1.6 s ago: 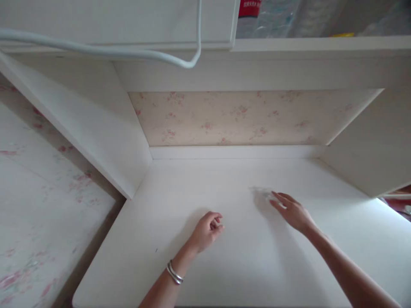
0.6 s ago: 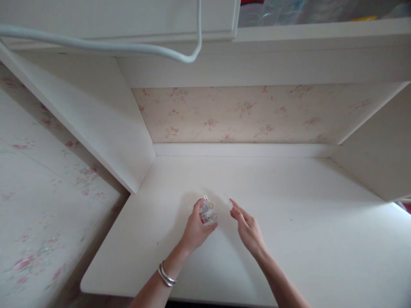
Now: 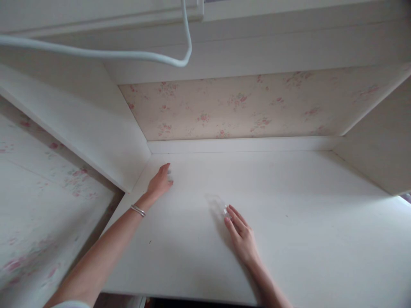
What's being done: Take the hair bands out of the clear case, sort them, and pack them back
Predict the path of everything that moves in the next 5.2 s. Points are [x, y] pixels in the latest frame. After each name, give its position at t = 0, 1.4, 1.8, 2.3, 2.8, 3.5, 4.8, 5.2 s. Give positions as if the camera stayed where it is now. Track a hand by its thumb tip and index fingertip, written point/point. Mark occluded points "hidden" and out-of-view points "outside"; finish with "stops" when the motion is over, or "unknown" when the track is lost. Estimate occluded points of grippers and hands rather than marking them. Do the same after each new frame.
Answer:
clear plastic case: [170, 175] [200, 205] [201, 208] [209, 223] [213, 228] [214, 216] [287, 192] [285, 193]
clear plastic lid: [222, 209] [204, 197] [206, 203] [212, 216] [214, 220] [216, 209] [285, 187] [283, 191]
left hand: [171, 180]/[169, 163] [209, 218]/[196, 195] [203, 214]/[199, 196] [205, 212]/[207, 208] [205, 212]/[208, 211] [212, 216]/[216, 215] [214, 228]/[217, 229] [182, 188]/[181, 182]
right hand: [227, 220]/[226, 209] [205, 215]/[208, 200] [205, 222]/[209, 206] [220, 214]/[217, 207] [221, 215]/[219, 207] [225, 216]/[226, 203] [294, 193]/[295, 192] [280, 203]/[278, 198]

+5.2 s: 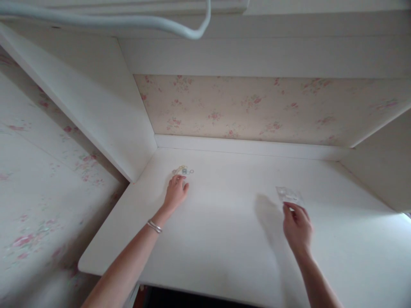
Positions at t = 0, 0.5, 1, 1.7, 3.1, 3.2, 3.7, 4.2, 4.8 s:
bunch of small colored hair bands: [182, 171] [201, 184] [223, 200] [214, 196] [224, 201] [224, 202] [217, 199] [214, 201] [219, 202]
left hand: [187, 184]/[187, 178] [197, 173]/[194, 168] [215, 194]/[217, 190] [208, 197]/[213, 191] [222, 207]/[222, 208] [221, 206]/[222, 208] [211, 193]/[213, 191] [205, 187]/[210, 185] [210, 181]/[213, 180]
right hand: [287, 207]/[284, 203] [238, 223]/[231, 222] [236, 225]/[229, 223] [217, 201]/[215, 196] [232, 203]/[226, 199] [232, 207]/[226, 202] [223, 209]/[220, 203] [223, 196]/[219, 191] [226, 192]/[222, 195]

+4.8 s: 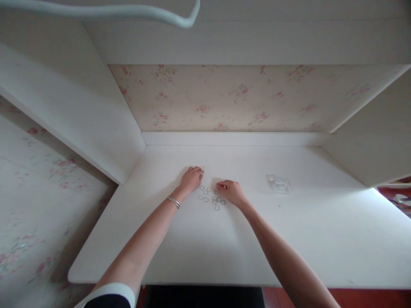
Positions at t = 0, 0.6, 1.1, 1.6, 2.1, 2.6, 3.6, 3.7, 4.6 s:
left hand: [202, 176]/[205, 175] [210, 183]/[214, 181] [216, 201]/[217, 200] [213, 201]/[214, 195] [203, 199]/[205, 198] [205, 207]/[209, 201] [205, 214]/[208, 213] [205, 214]/[208, 213] [198, 192]/[199, 194]
right hand: [219, 185]/[215, 188] [224, 180]/[223, 184] [223, 198]/[219, 194] [223, 204]/[221, 199] [222, 207]/[218, 204] [230, 215]/[225, 213] stops

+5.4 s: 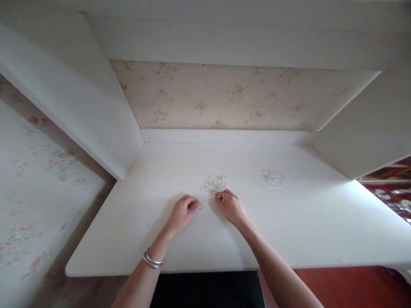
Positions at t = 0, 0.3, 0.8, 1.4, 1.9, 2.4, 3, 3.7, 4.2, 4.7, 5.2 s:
left hand: [198, 203]/[199, 205] [195, 201]/[197, 202] [196, 202]/[197, 202] [193, 199]/[194, 200] [195, 199]/[196, 199] [218, 187]/[219, 188] [219, 184]/[221, 186] [200, 209]/[204, 210] [199, 211]/[201, 212] [192, 198]/[194, 199] [191, 197]/[193, 198]
right hand: [218, 197]/[215, 196] [213, 192]/[212, 195] [214, 195]/[211, 197] [204, 210]/[199, 209] [207, 210]/[202, 210] [231, 213]/[226, 215] [231, 214]/[225, 216] [227, 214]/[222, 216] [225, 212]/[220, 213] [221, 186]/[218, 188] [221, 187]/[221, 191]

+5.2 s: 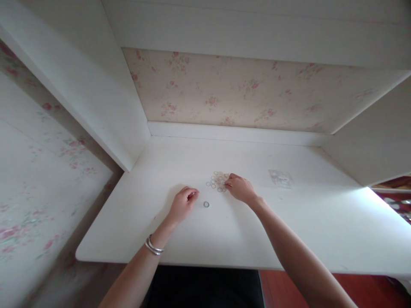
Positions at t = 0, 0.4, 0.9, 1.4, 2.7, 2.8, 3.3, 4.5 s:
left hand: [198, 193]/[200, 194] [198, 195]/[201, 196] [199, 195]/[201, 197] [198, 195]/[201, 198] [214, 189]/[215, 189] [215, 189]/[216, 188] [216, 193]/[216, 196] [202, 193]/[202, 194]
right hand: [228, 185]/[227, 189] [229, 184]/[227, 185] [228, 185]/[228, 188] [217, 201]/[212, 204] [236, 210]/[230, 211] [236, 211]/[230, 211] [237, 210]/[232, 211] [220, 182]/[217, 182]

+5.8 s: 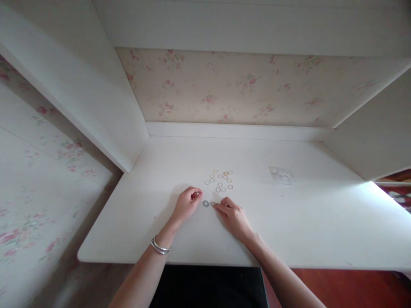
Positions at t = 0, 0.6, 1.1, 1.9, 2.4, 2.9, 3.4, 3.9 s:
left hand: [202, 193]/[203, 194] [208, 190]/[209, 191] [222, 183]/[221, 185] [217, 203]/[215, 204] [216, 200]/[215, 202] [203, 189]/[202, 192] stops
right hand: [220, 209]/[212, 207] [231, 206]/[225, 206] [233, 206]/[227, 206] [233, 206]/[227, 205] [233, 206]/[227, 205] [218, 211]/[214, 202] [216, 207]/[212, 202] [224, 186]/[221, 180]

